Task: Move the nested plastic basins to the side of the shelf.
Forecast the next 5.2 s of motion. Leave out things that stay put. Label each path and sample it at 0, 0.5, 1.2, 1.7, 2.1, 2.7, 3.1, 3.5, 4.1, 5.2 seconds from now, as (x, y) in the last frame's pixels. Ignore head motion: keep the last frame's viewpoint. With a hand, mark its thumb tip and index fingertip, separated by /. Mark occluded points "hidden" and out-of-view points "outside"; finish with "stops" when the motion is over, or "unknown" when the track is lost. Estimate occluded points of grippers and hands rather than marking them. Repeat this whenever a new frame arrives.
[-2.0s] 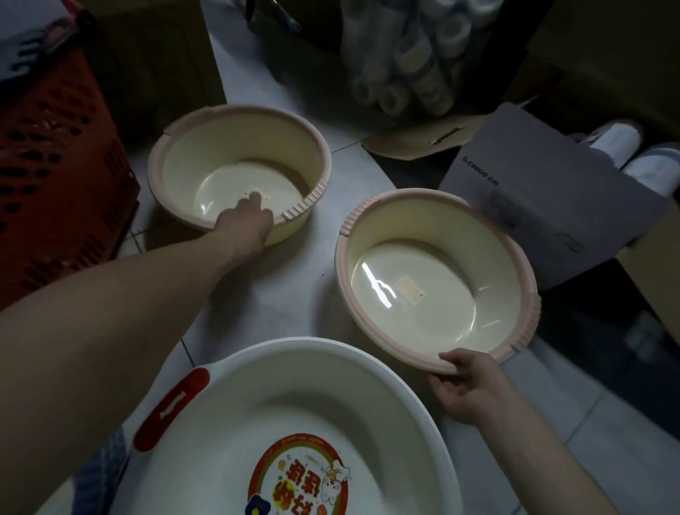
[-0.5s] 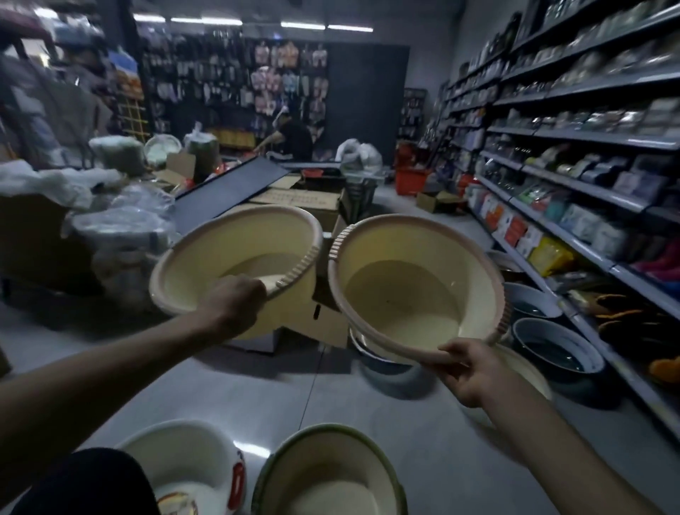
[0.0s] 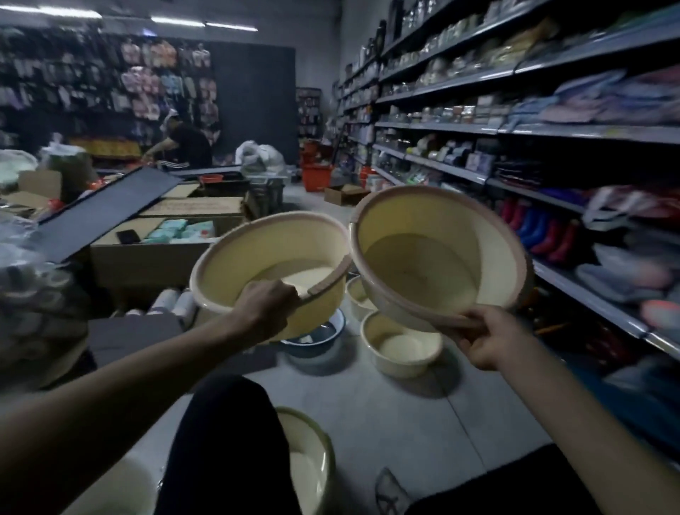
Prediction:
cream basin with pink rim: hidden (380, 312) (394, 384) (402, 404) (402, 404) (402, 404) (402, 404) hidden hidden hidden
cream basin with pink rim: (439, 258) (501, 272) (451, 327) (449, 321) (435, 302) (412, 344) (406, 358) (399, 380) (402, 386) (435, 364)
right hand: (455, 311)/(444, 312) (506, 336)/(500, 339) (486, 402)/(487, 398) (474, 399)/(472, 394) (445, 378)/(441, 378) (451, 425)/(457, 427) (437, 439)/(444, 442) (435, 461)/(447, 475) (430, 468)/(437, 464) (497, 431)/(505, 436)

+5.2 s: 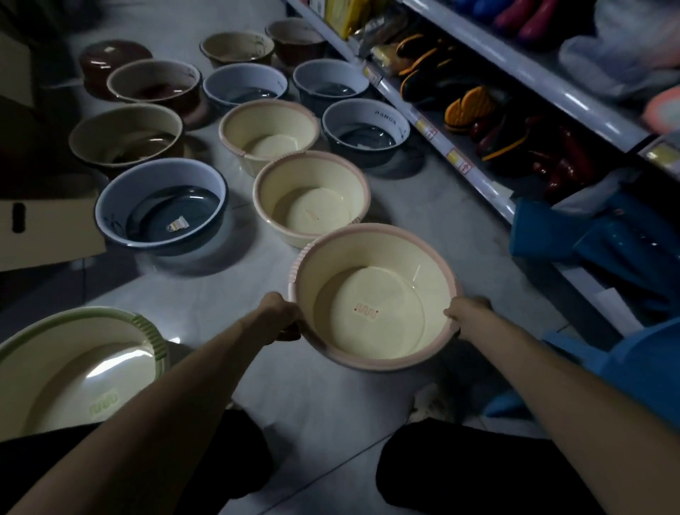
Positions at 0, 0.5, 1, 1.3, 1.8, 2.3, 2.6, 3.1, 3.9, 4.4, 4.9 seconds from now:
cream basin with pink rim: (374, 296) (406, 237) (422, 206) (409, 207) (413, 219) (396, 205) stops
cream basin with pink rim: (311, 198) (311, 198) (311, 198) (311, 198) (311, 198) (308, 199) (309, 200) (304, 202) (363, 176) (440, 203) (435, 218)

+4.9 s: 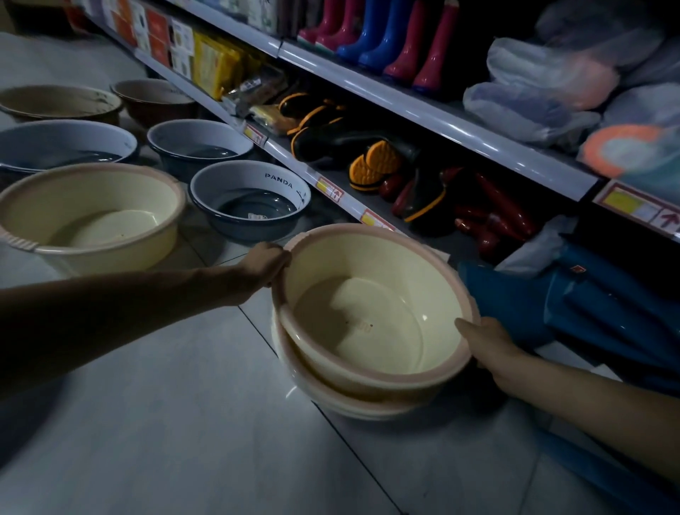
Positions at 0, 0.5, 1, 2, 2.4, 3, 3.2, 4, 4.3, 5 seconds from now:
cream basin with pink rim: (374, 308) (363, 332) (343, 324) (275, 281) (274, 282) (268, 286) (275, 288) (289, 294) stops
cream basin with pink rim: (91, 217) (91, 217) (91, 217) (91, 217) (91, 217) (91, 217) (98, 214) (97, 210) (67, 153) (159, 93)
left hand: (284, 261)/(291, 262) (287, 309)/(283, 319) (258, 316)/(253, 320) (186, 297)/(180, 302) (161, 284)/(157, 276) (81, 237)/(82, 215) (70, 259)/(64, 244) (59, 235)/(54, 231) outside outside
right hand: (458, 323)/(454, 326) (438, 348)/(442, 346) (406, 353)/(405, 329) (322, 302)/(338, 271) (279, 288)/(289, 267) (174, 242)/(176, 228) (166, 255)/(166, 242) (173, 225)/(170, 215) (193, 158)/(195, 166) (341, 44)/(349, 57)

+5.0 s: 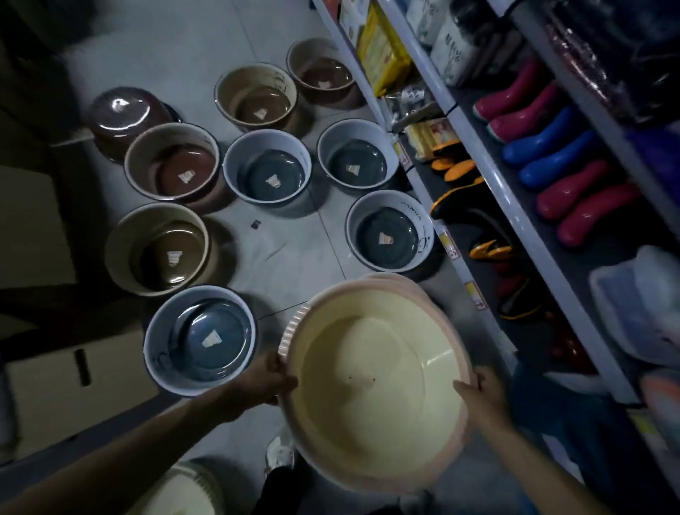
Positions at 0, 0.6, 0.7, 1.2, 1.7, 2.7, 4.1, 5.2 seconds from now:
cream basin with pink rim: (375, 384) (391, 366) (391, 358) (385, 325) (383, 324) (419, 348) hidden (418, 349)
blue panda basin: (201, 340) (201, 340) (201, 340) (201, 340) (201, 340) (201, 340) (202, 340) (283, 253)
left hand: (293, 382)/(294, 371) (333, 337)/(328, 343) (335, 332)/(329, 339) (338, 310)/(335, 316) (341, 321)/(338, 316) (383, 333)/(377, 324) (175, 370)/(161, 374) (232, 276)/(234, 271)
right hand: (457, 390)/(462, 378) (458, 375)/(465, 354) (453, 373)/(459, 347) (438, 344)/(436, 335) (418, 352)/(427, 351) (444, 376)/(454, 377) (241, 318)/(240, 311) (325, 225)/(322, 219)

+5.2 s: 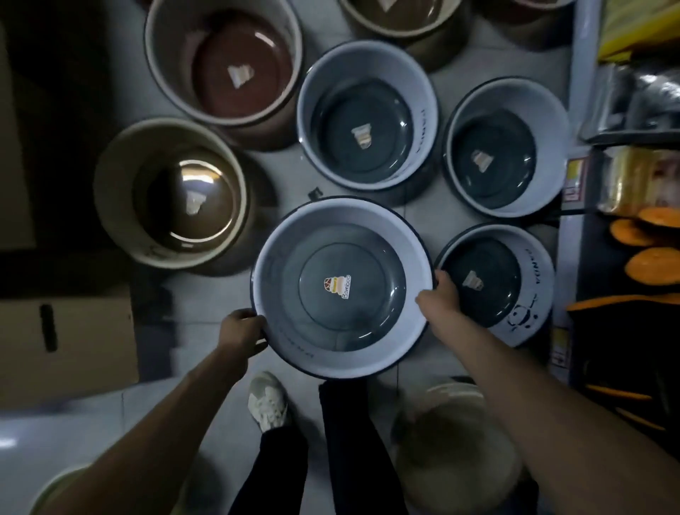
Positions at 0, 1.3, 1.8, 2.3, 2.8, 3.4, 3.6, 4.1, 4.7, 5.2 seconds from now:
blue panda basin: (342, 287) (361, 118) (361, 118) (361, 118) (361, 118) (361, 118) (361, 118) hidden hidden hidden
blue panda basin: (495, 285) (495, 285) (495, 285) (495, 285) (480, 284) (449, 241) (420, 187) (365, 112) stops
left hand: (263, 328)/(268, 320) (298, 150)/(288, 137) (382, 164)/(375, 161) (451, 270)/(435, 257) (432, 277)/(430, 268) (378, 239)/(382, 228) (348, 193)/(342, 184) (286, 143)/(285, 129) (327, 176)/(328, 178) (452, 193)/(433, 198)
right hand: (425, 299)/(422, 277) (392, 169)/(403, 160) (427, 216)/(434, 203) (495, 342)/(501, 347) (492, 345)/(499, 347) (489, 309)/(498, 305) (475, 247)/(482, 242) (408, 163)/(424, 152) (421, 169)/(426, 156) (501, 216)/(504, 218)

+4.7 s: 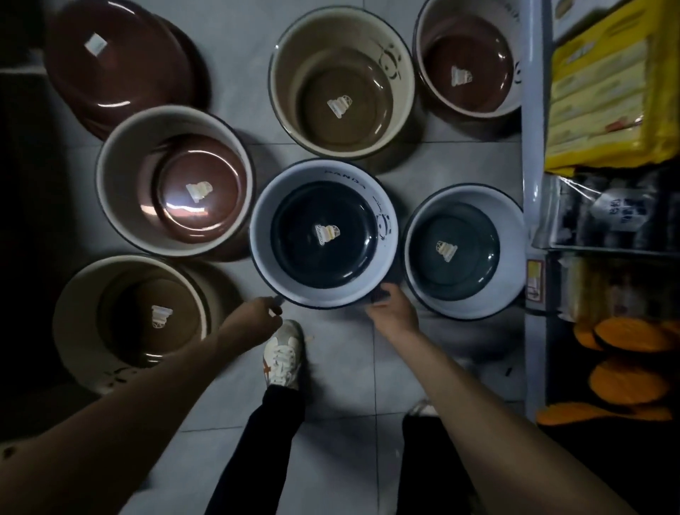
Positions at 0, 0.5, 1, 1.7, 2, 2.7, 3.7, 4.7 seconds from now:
blue panda basin: (465, 252) (465, 252) (461, 245) (468, 250) (455, 257) (314, 232) (319, 236) (383, 370)
left hand: (277, 319)/(280, 315) (410, 308)/(394, 307) (426, 297)/(418, 293) (427, 288)/(420, 284) (410, 307)/(399, 298) (270, 309)/(251, 295) (283, 296)/(278, 285) (339, 405)/(323, 392)
right hand: (370, 308)/(377, 286) (463, 324)/(465, 328) (468, 306)/(464, 308) (476, 317)/(475, 317) (462, 339)/(460, 331) (344, 319)/(354, 309) (376, 274)/(380, 255) (430, 384)/(436, 376)

